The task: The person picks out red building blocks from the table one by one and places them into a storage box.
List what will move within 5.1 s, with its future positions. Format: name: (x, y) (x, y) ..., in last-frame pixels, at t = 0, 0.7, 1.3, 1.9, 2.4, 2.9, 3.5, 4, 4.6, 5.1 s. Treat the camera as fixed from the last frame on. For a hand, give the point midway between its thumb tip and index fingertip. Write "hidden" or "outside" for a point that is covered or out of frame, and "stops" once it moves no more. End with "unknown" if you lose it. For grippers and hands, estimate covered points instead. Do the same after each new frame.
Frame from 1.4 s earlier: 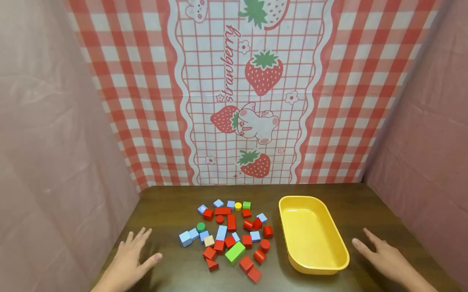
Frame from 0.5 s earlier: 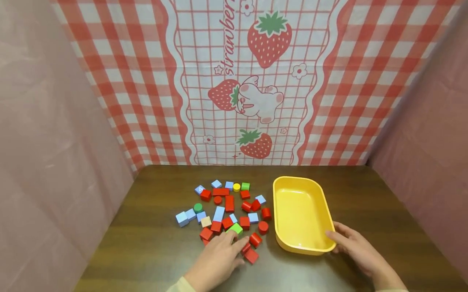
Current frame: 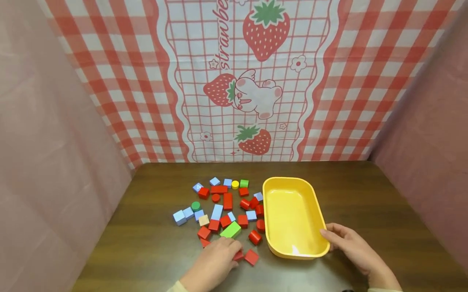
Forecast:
red cube block: (238, 255) (283, 238) (293, 244) stops
red square block: (252, 257) (252, 257) (252, 257) (267, 251) (282, 244) (280, 244) (278, 231) stops
red rounded block: (254, 237) (254, 237) (254, 237) (254, 237) (254, 237) (254, 237) (254, 237) (259, 240) (264, 245) (272, 243)
left hand: (246, 258) (288, 237) (256, 229) (262, 261) (290, 244) (286, 251) (264, 230) (263, 254) (274, 248) (293, 250)

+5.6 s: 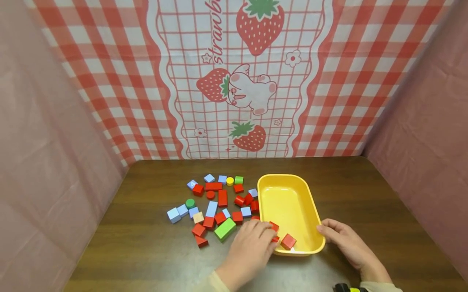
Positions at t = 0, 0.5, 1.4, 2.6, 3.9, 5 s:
red cylinder block: (255, 218) (267, 224) (287, 235) stops
red cube block: (237, 217) (237, 217) (237, 217) (237, 217) (261, 210) (271, 218)
left hand: (278, 236) (261, 236) (293, 235) (289, 238) (268, 210) (253, 192)

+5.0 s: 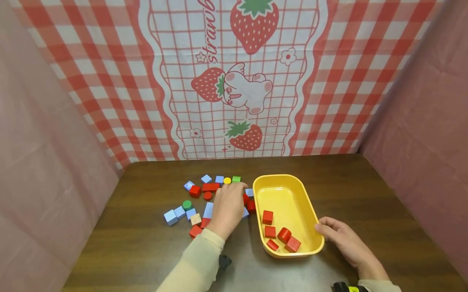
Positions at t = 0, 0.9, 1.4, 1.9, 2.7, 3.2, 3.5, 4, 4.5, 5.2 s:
red cylinder block: (251, 206) (251, 209) (267, 199) (266, 202) (265, 206) stops
red cylinder block: (236, 202) (236, 202) (236, 202) (236, 202) hidden hidden hidden (290, 222) (285, 219) (277, 216)
left hand: (251, 192) (257, 210) (274, 200) (267, 203) (254, 188) (246, 202) (251, 200) (295, 225) (292, 221) (255, 200)

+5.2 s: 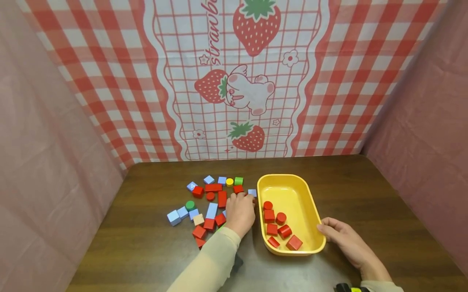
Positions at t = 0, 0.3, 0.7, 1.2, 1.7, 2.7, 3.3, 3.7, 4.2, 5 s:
red triangular block: (251, 201) (253, 202) (268, 207) (294, 217) (292, 224) stops
red triangular block: (200, 243) (200, 243) (200, 243) (200, 243) (200, 243) hidden (233, 246) (279, 229) (280, 226) (278, 230)
left hand: (258, 201) (254, 201) (253, 198) (293, 214) (292, 225) (221, 240) (239, 247) (284, 233) (284, 231) (209, 233)

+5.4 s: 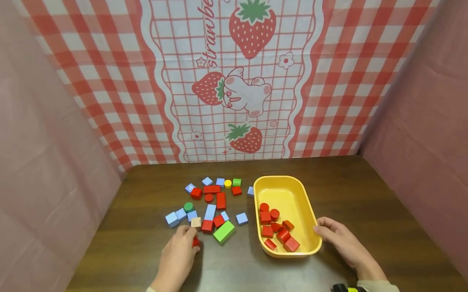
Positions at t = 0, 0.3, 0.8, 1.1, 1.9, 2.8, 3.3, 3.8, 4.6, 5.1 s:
red cube block: (195, 241) (201, 241) (262, 223) (263, 207) (261, 206) (257, 203) stops
long red rectangular block: (221, 200) (221, 200) (221, 200) (221, 200) (221, 200) (221, 200) (223, 202) (239, 205) (272, 213) (267, 207)
left hand: (204, 241) (213, 240) (268, 222) (271, 206) (261, 202) (228, 200) (227, 204) (230, 197) (276, 213) (266, 191)

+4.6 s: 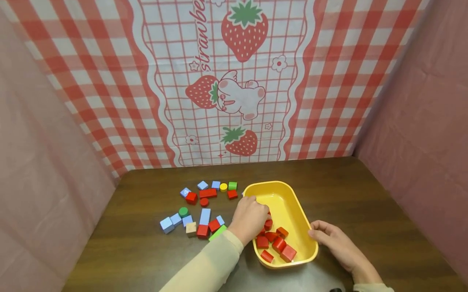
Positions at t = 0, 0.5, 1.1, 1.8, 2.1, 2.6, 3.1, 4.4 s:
small red block: (233, 195) (233, 195) (255, 205) (284, 219) (281, 220) (277, 221) stops
red cube block: (203, 231) (203, 231) (203, 231) (203, 231) (203, 231) hidden hidden (271, 231)
left hand: (272, 216) (261, 194) (239, 202) (286, 218) (282, 221) (229, 219) (210, 234) (272, 227)

